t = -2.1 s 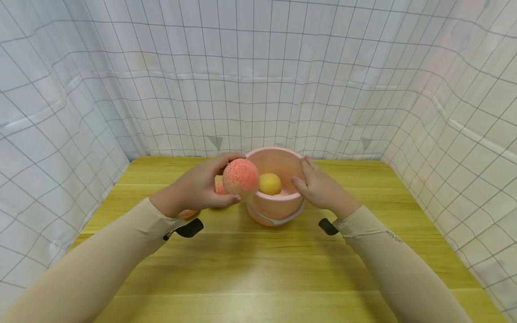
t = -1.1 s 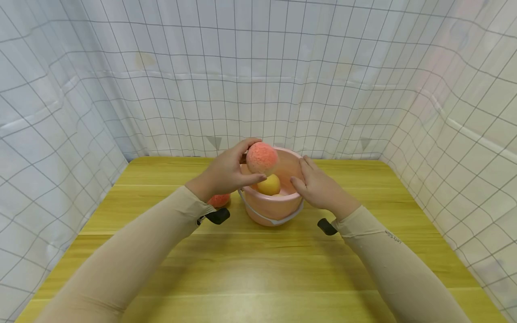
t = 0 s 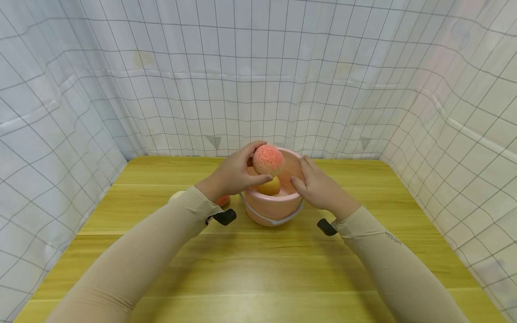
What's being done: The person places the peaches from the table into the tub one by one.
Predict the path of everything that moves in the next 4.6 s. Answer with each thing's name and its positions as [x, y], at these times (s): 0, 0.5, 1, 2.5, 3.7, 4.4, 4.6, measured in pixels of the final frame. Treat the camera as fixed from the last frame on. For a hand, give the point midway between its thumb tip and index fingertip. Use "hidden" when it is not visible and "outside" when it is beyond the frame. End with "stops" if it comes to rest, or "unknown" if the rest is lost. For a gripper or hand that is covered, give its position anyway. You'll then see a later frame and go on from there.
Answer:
pink-red peach: [268, 161] [268, 161] [269, 162] [258, 189] stops
left hand: [262, 161] [262, 162] [263, 162] [256, 161] [202, 172] [182, 191] [181, 195]

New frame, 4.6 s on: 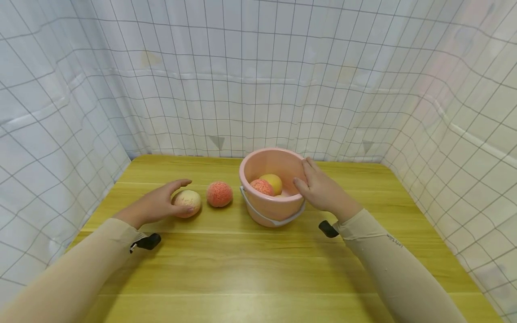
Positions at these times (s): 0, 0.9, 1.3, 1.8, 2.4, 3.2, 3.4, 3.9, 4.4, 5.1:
pale yellow and red peach: [187, 204] [187, 204] [187, 204] [187, 204] [187, 205] [188, 206] [188, 206] [187, 206] [187, 205] [187, 192]
left hand: [185, 194] [185, 201] [184, 202] [184, 205] [184, 204] [183, 204] [183, 204] [183, 205] [183, 203] [183, 190]

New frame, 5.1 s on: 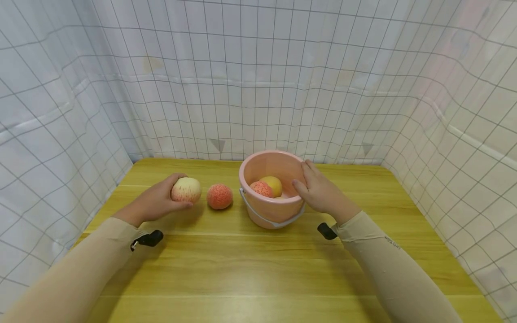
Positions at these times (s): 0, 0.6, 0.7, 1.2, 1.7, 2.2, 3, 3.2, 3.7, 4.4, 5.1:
pale yellow and red peach: [187, 192] [192, 179] [195, 177] [201, 169] [211, 163] [222, 159] [241, 156] [246, 155] [255, 156] [265, 157] [269, 159]
left hand: [183, 192] [191, 178] [193, 176] [200, 170] [211, 165] [222, 160] [241, 159] [245, 158] [254, 159] [262, 161] [267, 162]

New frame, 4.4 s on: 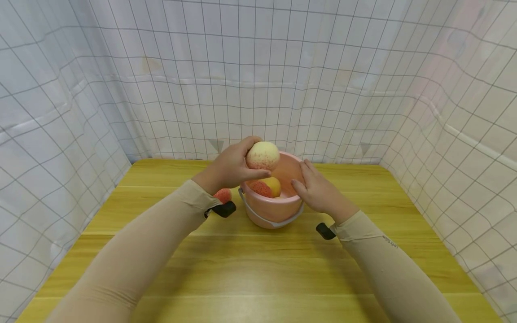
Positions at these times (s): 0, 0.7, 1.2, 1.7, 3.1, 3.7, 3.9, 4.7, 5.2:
pale yellow and red peach: [263, 157] [268, 159] [270, 159] [272, 161] [271, 174] [286, 184] stops
left hand: [261, 161] [266, 162] [268, 163] [269, 163] [270, 160] [267, 159] [265, 159] [244, 158] [229, 161]

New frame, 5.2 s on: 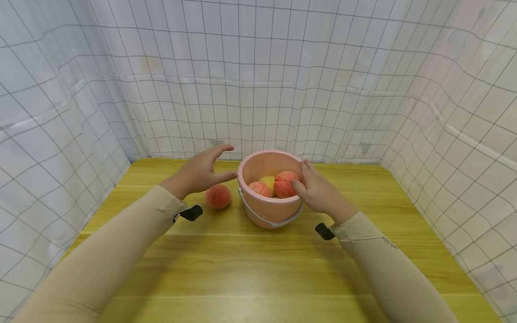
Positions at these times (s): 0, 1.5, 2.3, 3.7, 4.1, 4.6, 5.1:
pink-red peach: [218, 196] [218, 196] [223, 195] [217, 195] [215, 191] [214, 176] [215, 164]
left hand: [229, 161] [222, 184] [222, 192] [214, 197] [212, 192] [212, 176] [213, 164]

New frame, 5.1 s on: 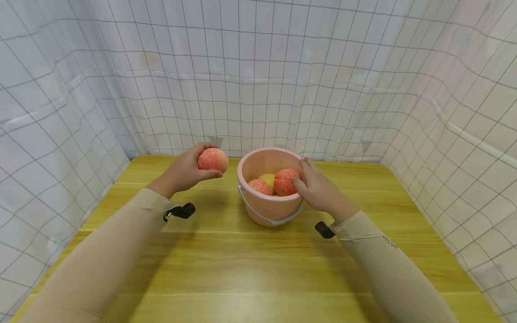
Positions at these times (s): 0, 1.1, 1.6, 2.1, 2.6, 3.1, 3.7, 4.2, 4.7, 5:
pink-red peach: [213, 162] [238, 150] [251, 154] [256, 155] [258, 156] [259, 156] [261, 156] [259, 175] stops
left hand: [213, 162] [238, 149] [251, 152] [256, 154] [258, 155] [259, 155] [260, 155] [259, 151] [253, 147] [246, 145]

